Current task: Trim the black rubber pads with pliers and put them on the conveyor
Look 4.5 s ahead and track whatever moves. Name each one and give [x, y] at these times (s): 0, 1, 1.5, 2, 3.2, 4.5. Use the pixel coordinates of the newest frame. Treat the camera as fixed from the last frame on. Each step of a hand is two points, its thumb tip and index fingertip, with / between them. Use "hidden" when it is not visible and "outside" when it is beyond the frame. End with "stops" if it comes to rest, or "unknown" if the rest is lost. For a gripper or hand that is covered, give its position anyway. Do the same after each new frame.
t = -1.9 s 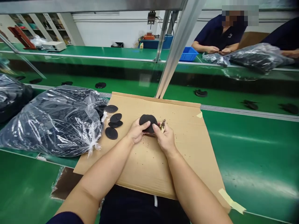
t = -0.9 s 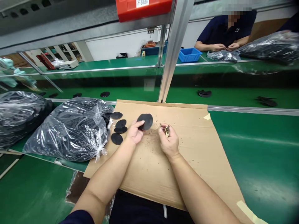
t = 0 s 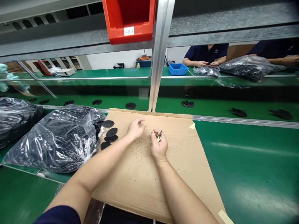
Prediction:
small cutting pliers: [159, 135] [177, 105] [186, 103] [155, 140] [149, 139] [149, 140]
black rubber pad with stem: [188, 103] [184, 104] [182, 101] [139, 134] [135, 132] [136, 130]
left hand: [145, 126]/[144, 121] [146, 138]/[148, 136] [145, 136]/[145, 133] [133, 127]/[143, 136] [139, 132]/[137, 133] [137, 129]/[136, 126]
right hand: [153, 134]/[154, 131] [174, 107]/[178, 106] [182, 105]/[184, 102] [148, 139]/[146, 133] [147, 140]/[146, 135] [148, 143]/[146, 135]

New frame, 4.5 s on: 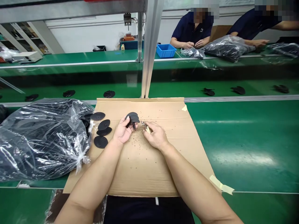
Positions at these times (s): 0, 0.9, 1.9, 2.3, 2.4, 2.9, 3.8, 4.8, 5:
small cutting pliers: [146, 127] [140, 133] [151, 124] [99, 139] [95, 142] [134, 114] [156, 122] [152, 124] [152, 124]
black rubber pad with stem: [132, 119] [132, 127] [138, 118] [139, 117] [139, 116] [137, 117] [133, 118] [137, 123] [139, 122]
flat black oval pad: [100, 142] [100, 142] [100, 142] [100, 142] [105, 137] [123, 117] [142, 122] [139, 125] [140, 124]
left hand: [132, 117]/[130, 115] [136, 122]/[137, 121] [134, 117]/[133, 116] unknown
right hand: [145, 130]/[142, 123] [143, 136]/[138, 130] [144, 128]/[141, 124] [103, 142]/[101, 140] [99, 146]/[96, 142] [122, 120]/[125, 116] [149, 122]/[150, 118] [145, 123]/[145, 119] [143, 124]/[145, 124]

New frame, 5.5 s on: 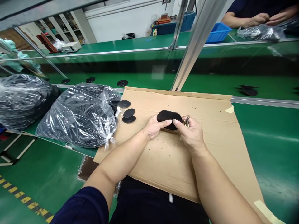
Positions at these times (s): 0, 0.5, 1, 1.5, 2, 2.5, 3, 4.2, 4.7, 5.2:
small cutting pliers: [186, 122] [180, 126] [189, 123] [189, 120] [204, 103] [221, 101] [243, 100] [183, 126] [177, 125] [176, 125]
black rubber pad with stem: [168, 118] [168, 119] [163, 115] [157, 85] stops
black rubber pad with stem: [248, 91] [248, 91] [248, 91] [248, 91] [248, 91] [242, 86] [235, 80] [162, 115] [164, 117] [163, 118]
flat black oval pad: [171, 121] [168, 119] [163, 116] hidden hidden hidden hidden hidden hidden hidden
left hand: [172, 121]/[172, 115] [168, 117]/[169, 118] [165, 114]/[162, 107] [161, 87]/[164, 75] [165, 117]/[165, 113] [166, 117]/[165, 114] [165, 113]/[162, 109] [162, 116]/[160, 115] [163, 118]/[162, 118] [163, 118]/[162, 118]
right hand: [174, 120]/[177, 124] [172, 123]/[170, 120] [181, 118]/[178, 116] [183, 116]/[181, 115] [195, 105]/[200, 99] unknown

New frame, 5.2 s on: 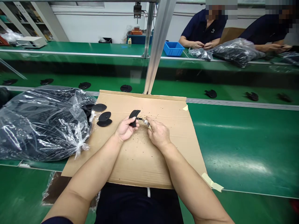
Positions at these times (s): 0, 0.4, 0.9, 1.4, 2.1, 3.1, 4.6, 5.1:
small cutting pliers: [147, 123] [150, 123] [143, 130] [142, 130] [141, 130] [141, 130] [145, 115] [100, 122]
black rubber pad with stem: [134, 118] [134, 114] [135, 123] [138, 125] [138, 124] [141, 126] [126, 117] hidden
left hand: [136, 118]/[135, 118] [134, 113]/[132, 112] [137, 117]/[137, 116] [138, 118]/[138, 117] [138, 117]/[138, 117] [140, 119]/[138, 117] [129, 109]/[130, 109] unknown
right hand: [150, 128]/[146, 117] [149, 127]/[148, 116] [145, 133]/[140, 122] [145, 135]/[139, 125] [144, 135]/[139, 125] [147, 134]/[141, 128] [135, 119]/[137, 113] [106, 122]/[103, 120]

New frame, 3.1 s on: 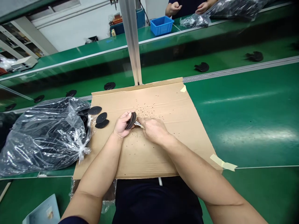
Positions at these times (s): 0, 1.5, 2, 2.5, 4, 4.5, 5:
small cutting pliers: [138, 124] [133, 109] [98, 126] [99, 109] [147, 113] stops
black rubber pad with stem: [131, 121] [139, 105] hidden hidden [137, 113] stops
flat black oval pad: [101, 118] [101, 118] [100, 119] [98, 112] [136, 116] stops
left hand: [133, 113]/[133, 112] [120, 106]/[123, 106] unknown
right hand: [145, 127]/[138, 122] [125, 115]/[126, 109] [104, 124]/[101, 123] [99, 113]/[97, 108] [139, 115]/[141, 109] [138, 115]/[140, 113] [138, 116]/[143, 118]

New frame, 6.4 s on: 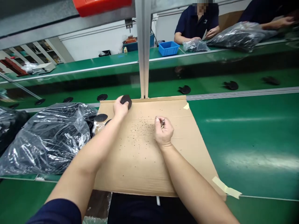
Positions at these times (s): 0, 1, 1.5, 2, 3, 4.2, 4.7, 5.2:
small cutting pliers: [163, 123] [186, 92] hidden hidden [146, 128] [146, 127] [143, 131] [138, 135]
black rubber pad with stem: [185, 90] [181, 89] hidden hidden [129, 124] [127, 124] [129, 126] [129, 130]
left hand: [129, 103]/[126, 97] [132, 124]/[131, 120] [136, 123]/[138, 120] [131, 119]/[142, 127] [132, 123]/[131, 123] [131, 122]/[130, 121] [128, 118]/[128, 120] [132, 121]/[134, 122]
right hand: [158, 120]/[156, 120] [182, 92]/[185, 91] unknown

